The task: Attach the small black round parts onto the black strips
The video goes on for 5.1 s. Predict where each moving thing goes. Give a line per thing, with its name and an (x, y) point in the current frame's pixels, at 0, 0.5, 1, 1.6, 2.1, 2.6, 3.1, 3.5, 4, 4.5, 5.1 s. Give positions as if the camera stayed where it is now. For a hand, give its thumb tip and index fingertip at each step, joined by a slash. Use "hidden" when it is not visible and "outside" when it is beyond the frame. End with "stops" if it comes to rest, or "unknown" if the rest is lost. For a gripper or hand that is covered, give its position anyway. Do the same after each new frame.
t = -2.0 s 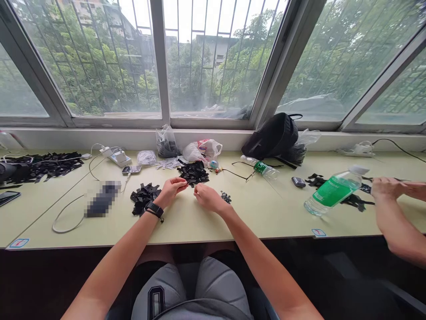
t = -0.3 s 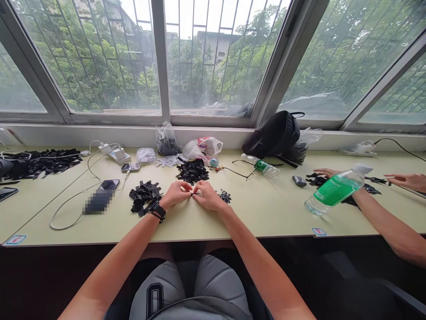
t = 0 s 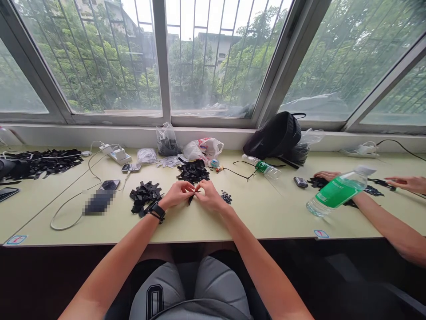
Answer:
black strip: (191, 198) (187, 192) (186, 193) (194, 189) (195, 187) (195, 187) (195, 189) (195, 191) (194, 187) (192, 187) hidden
left hand: (196, 193)/(196, 192) (192, 188)/(195, 187) (195, 190)/(196, 188) (197, 192)/(195, 187) (196, 190)/(195, 186) (197, 190)/(195, 187) (198, 190)/(195, 189) (198, 191)/(197, 188) (195, 185)/(194, 184) (194, 183)/(192, 185) (186, 176)/(185, 179)
right hand: (196, 193)/(196, 192) (214, 192)/(213, 193) (209, 189)/(208, 190) (196, 190)/(196, 191) (196, 188)/(194, 187) (196, 190)/(197, 190) (196, 190)/(197, 191) (198, 186)/(198, 186) (199, 187)/(198, 185) (195, 190)/(193, 190) (198, 184)/(196, 177)

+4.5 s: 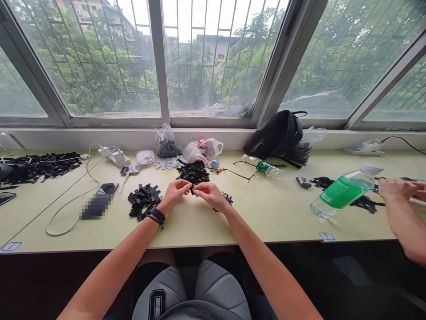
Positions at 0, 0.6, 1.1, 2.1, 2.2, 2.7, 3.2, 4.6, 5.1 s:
left hand: (194, 185)/(192, 187) (185, 178)/(185, 181) (176, 187)/(179, 181) (161, 189)/(166, 184) (161, 189)/(166, 185) (160, 187)/(167, 183) (191, 182)/(190, 180) (196, 187)/(197, 191) (198, 188)/(195, 195)
right hand: (195, 193)/(193, 192) (198, 186)/(196, 179) (198, 186)/(196, 187) (197, 189)/(196, 192) (197, 189)/(196, 193) (196, 190)/(196, 194) (195, 190)/(192, 185) (198, 189)/(197, 190) (197, 186)/(201, 195)

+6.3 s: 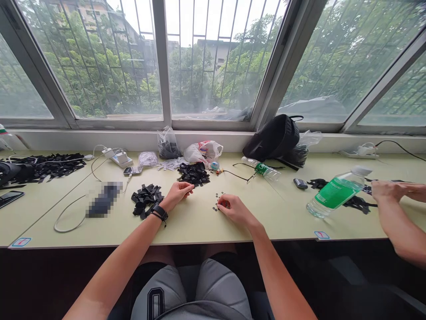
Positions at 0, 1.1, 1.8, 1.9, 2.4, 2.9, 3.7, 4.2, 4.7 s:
black strip: (190, 190) (188, 189) (194, 193) (194, 190) (194, 194) (194, 196) (193, 202) (195, 200) (196, 199)
small black round part: hidden hidden hidden hidden hidden hidden hidden (214, 207) (203, 191)
left hand: (195, 186)/(194, 191) (194, 183)/(192, 189) (196, 189)/(193, 195) (195, 188)/(191, 195) (194, 194)/(189, 198) (193, 195)/(189, 199) (193, 200)/(201, 197) (197, 203)/(200, 194) (198, 204)/(201, 193)
right hand: (219, 207)/(219, 208) (197, 191)/(196, 191) (196, 189)/(197, 189) (197, 189)/(198, 189) (199, 195)/(198, 192) (199, 195)/(198, 193) (213, 193)/(214, 196) (217, 209)/(217, 211) (204, 194)/(204, 193)

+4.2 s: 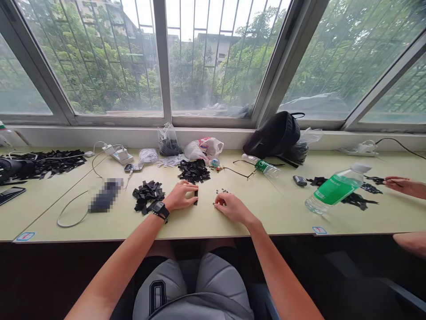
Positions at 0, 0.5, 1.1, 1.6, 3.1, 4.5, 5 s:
black strip: (196, 196) (196, 196) (197, 196) (197, 197) (200, 193) (199, 192) (199, 187)
small black round part: (214, 204) (204, 188) hidden hidden hidden hidden hidden
left hand: (197, 199)/(201, 191) (198, 200)/(201, 189) (198, 202)/(201, 196) (198, 202)/(202, 194) (200, 191)/(200, 189) (198, 194)/(199, 193) (201, 190)/(199, 192)
right hand: (217, 206)/(217, 207) (204, 190)/(205, 189) (201, 194)/(196, 194) (202, 197)/(195, 196) (199, 193)/(199, 186) (204, 193)/(201, 194) (202, 189)/(202, 189)

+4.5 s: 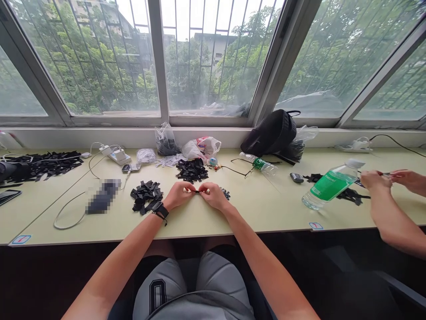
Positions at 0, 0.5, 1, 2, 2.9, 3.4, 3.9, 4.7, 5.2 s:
left hand: (196, 193)/(197, 192) (199, 189)/(197, 191) (197, 185)/(196, 189) (196, 185)/(196, 185) (196, 189)/(195, 189) (191, 190)/(193, 188) (194, 190)/(195, 189) (172, 184)/(176, 181) (159, 197)/(159, 199)
right hand: (202, 192)/(199, 193) (200, 188)/(200, 188) (201, 184)/(202, 183) (201, 185)/(202, 184) (202, 188)/(202, 188) (202, 192)/(200, 193) (197, 188)/(196, 190) (206, 182)/(202, 182) (215, 203)/(208, 203)

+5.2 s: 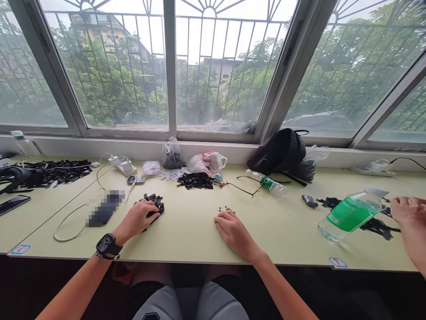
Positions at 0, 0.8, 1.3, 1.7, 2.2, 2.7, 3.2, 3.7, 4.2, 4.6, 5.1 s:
black strip: hidden (147, 208) (150, 205) (151, 201) (183, 197) (187, 195) (190, 198) (191, 201) (188, 203) (190, 206) (195, 211)
small black round part: hidden hidden hidden hidden hidden hidden hidden hidden hidden (201, 198) (201, 209)
left hand: (160, 213)/(161, 215) (155, 207)/(155, 209) (157, 204)/(147, 211) (157, 195)/(148, 206) (182, 192)/(191, 192) (190, 192)/(193, 192) (193, 196)/(194, 193) (196, 199)/(195, 194) (196, 196)/(192, 200) (198, 201)/(199, 202) (201, 211)/(198, 208)
right hand: (219, 224)/(212, 223) (220, 224)/(217, 228) (220, 225)/(220, 228) (222, 225)/(218, 224) (214, 213)/(209, 215) (227, 207)/(225, 208) (225, 216)/(223, 216) (225, 212)/(226, 214) (204, 215)/(203, 219) (200, 203)/(199, 200) (201, 210)/(202, 207)

